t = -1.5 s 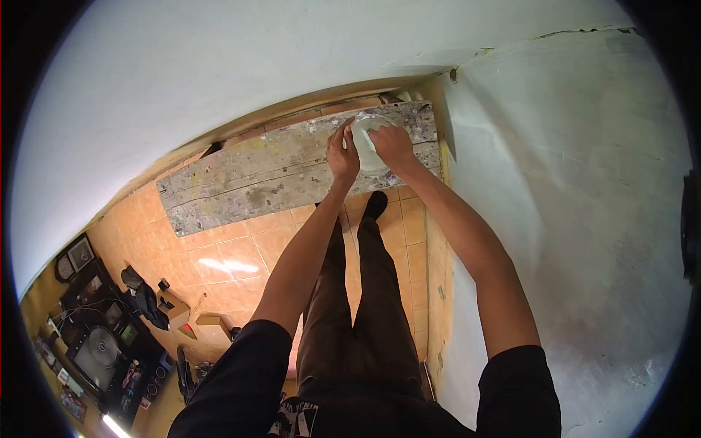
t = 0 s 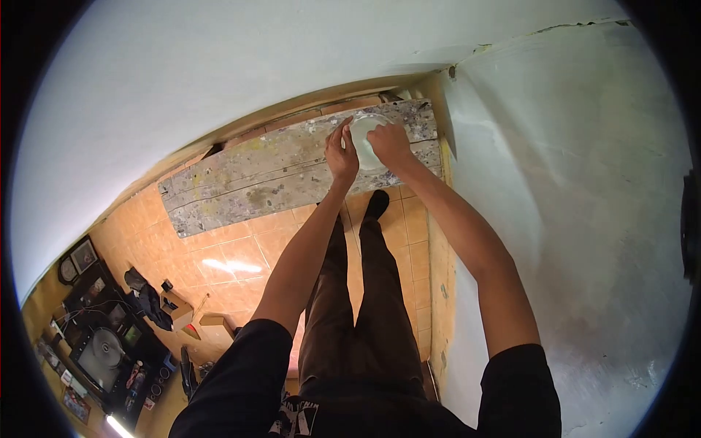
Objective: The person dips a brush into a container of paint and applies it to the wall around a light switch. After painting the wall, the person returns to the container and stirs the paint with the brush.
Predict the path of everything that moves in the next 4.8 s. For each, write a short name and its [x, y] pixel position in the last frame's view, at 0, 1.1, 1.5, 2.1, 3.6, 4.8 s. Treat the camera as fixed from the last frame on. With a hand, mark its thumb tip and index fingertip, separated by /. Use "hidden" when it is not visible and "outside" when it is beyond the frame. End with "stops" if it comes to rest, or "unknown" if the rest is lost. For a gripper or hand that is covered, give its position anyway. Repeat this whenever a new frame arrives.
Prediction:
wide green paintbrush: hidden [389, 156] [388, 150] [389, 156] [388, 158] [412, 183]
left hand: [346, 127]/[351, 119] [346, 126]/[350, 118] [346, 127]/[351, 119] [347, 127]/[352, 119] [349, 129]/[347, 116] [329, 221]/[328, 198]
right hand: [374, 139]/[375, 142] [397, 166]/[412, 171] [395, 165]/[407, 169] [395, 170]/[405, 173] [392, 173]/[397, 179] [416, 221]/[410, 226]

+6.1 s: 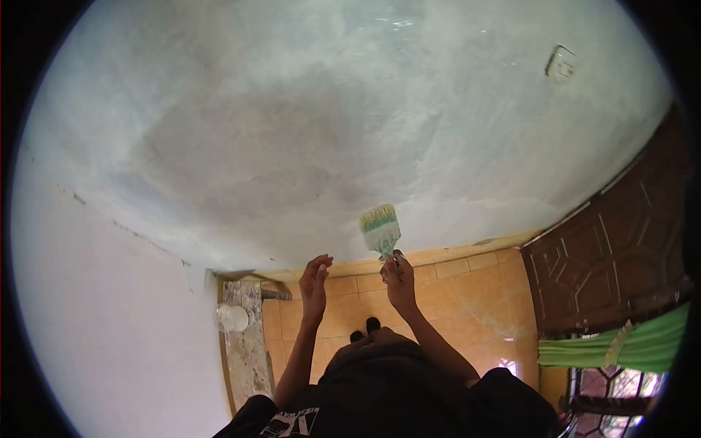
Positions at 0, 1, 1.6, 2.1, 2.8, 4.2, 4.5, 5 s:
wide green paintbrush: [383, 238] [540, 154] [552, 112] [544, 128] [547, 115] [527, 145] [503, 173] [504, 178]
left hand: [323, 266]/[326, 256] [450, 213]/[449, 209] [480, 199]/[477, 194] [481, 202]/[477, 197] [490, 186]/[486, 180] [484, 193]/[481, 188] stops
right hand: [390, 256]/[383, 263] [540, 171]/[530, 174] [555, 128]/[544, 133] [548, 142]/[537, 153] [549, 129]/[541, 142] [530, 156]/[523, 173] [506, 182]/[502, 197] [508, 185]/[502, 202]

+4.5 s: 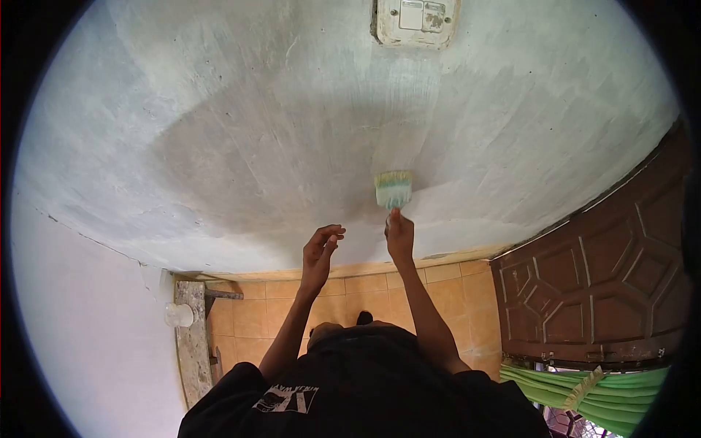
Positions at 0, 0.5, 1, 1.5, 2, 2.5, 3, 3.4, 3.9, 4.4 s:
wide green paintbrush: [393, 197] [393, 203] [387, 214] [384, 222] [383, 227] [381, 221] [379, 232] [381, 223] stops
left hand: [335, 236]/[340, 228] [335, 236]/[340, 228] [337, 228]/[341, 219] [335, 231]/[340, 223] [338, 228]/[342, 220] [335, 231]/[340, 223] [336, 234]/[340, 228] [335, 239]/[338, 234] [345, 245]/[347, 240] [360, 245]/[361, 240]
right hand: [395, 210]/[390, 228] [396, 214]/[390, 235] [389, 225]/[389, 244] [386, 232]/[384, 250] [385, 234]/[385, 253] [383, 228]/[383, 245] [380, 240]/[378, 256] [381, 228]/[379, 246] [380, 233]/[375, 251] [381, 232]/[381, 248]

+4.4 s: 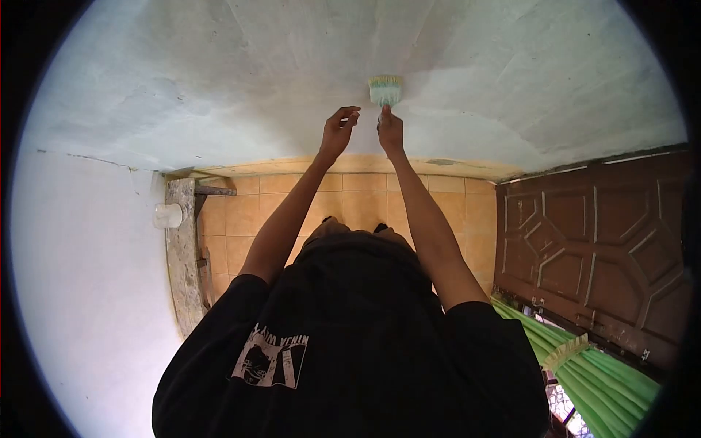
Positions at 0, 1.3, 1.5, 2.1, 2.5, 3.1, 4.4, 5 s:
wide green paintbrush: [386, 96] [382, 99] [388, 112] outside outside outside outside outside
left hand: [358, 113]/[359, 109] [340, 113]/[342, 110] [344, 112]/[344, 104] [386, 37]/outside outside outside outside outside
right hand: [383, 106]/[382, 125] [381, 112]/[381, 134] [391, 125]/[381, 142] [447, 15]/[439, 26] outside outside outside outside

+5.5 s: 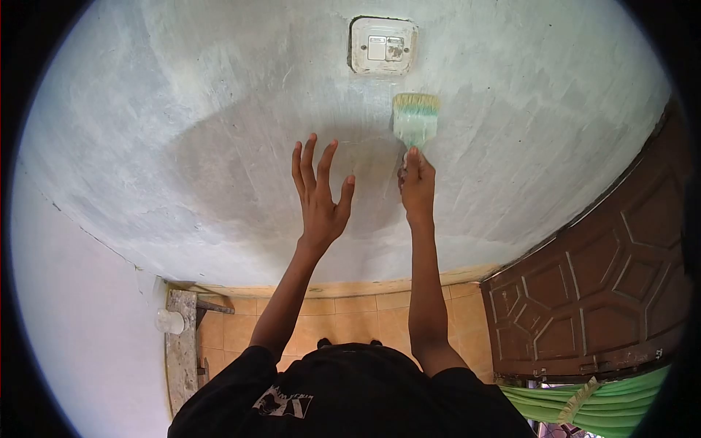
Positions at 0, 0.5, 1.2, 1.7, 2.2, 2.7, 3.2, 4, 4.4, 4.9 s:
wide green paintbrush: [415, 128] [422, 129] [408, 185] [410, 182] [407, 186] [404, 198] [402, 196] [407, 179] [400, 212] [396, 218]
left hand: [350, 174]/[334, 142] [367, 187]/[354, 156] unknown
right hand: [414, 145]/[406, 167] [420, 148]/[413, 170] [408, 199]/[400, 217] [408, 196]/[402, 212] [405, 200]/[397, 216] [402, 211]/[397, 226] [399, 212]/[394, 225] [406, 198]/[399, 215] [396, 226]/[390, 239] [396, 230]/[390, 245]

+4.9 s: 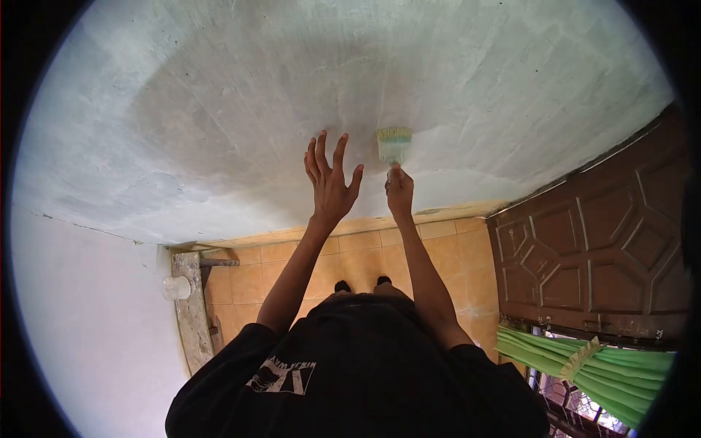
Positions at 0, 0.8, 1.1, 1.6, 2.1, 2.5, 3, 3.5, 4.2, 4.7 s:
wide green paintbrush: [394, 151] [396, 129] [390, 166] [386, 175] [384, 178] [388, 176] [384, 184] [385, 189] [381, 167] [375, 178]
right hand: [394, 164]/[388, 181] [396, 141]/[390, 159] [392, 178]/[390, 195] [388, 185]/[383, 199] [386, 189]/[381, 204] [388, 184]/[388, 201] [388, 190]/[386, 209] [389, 198]/[387, 214] [382, 180]/[382, 181] [376, 191]/[373, 199]

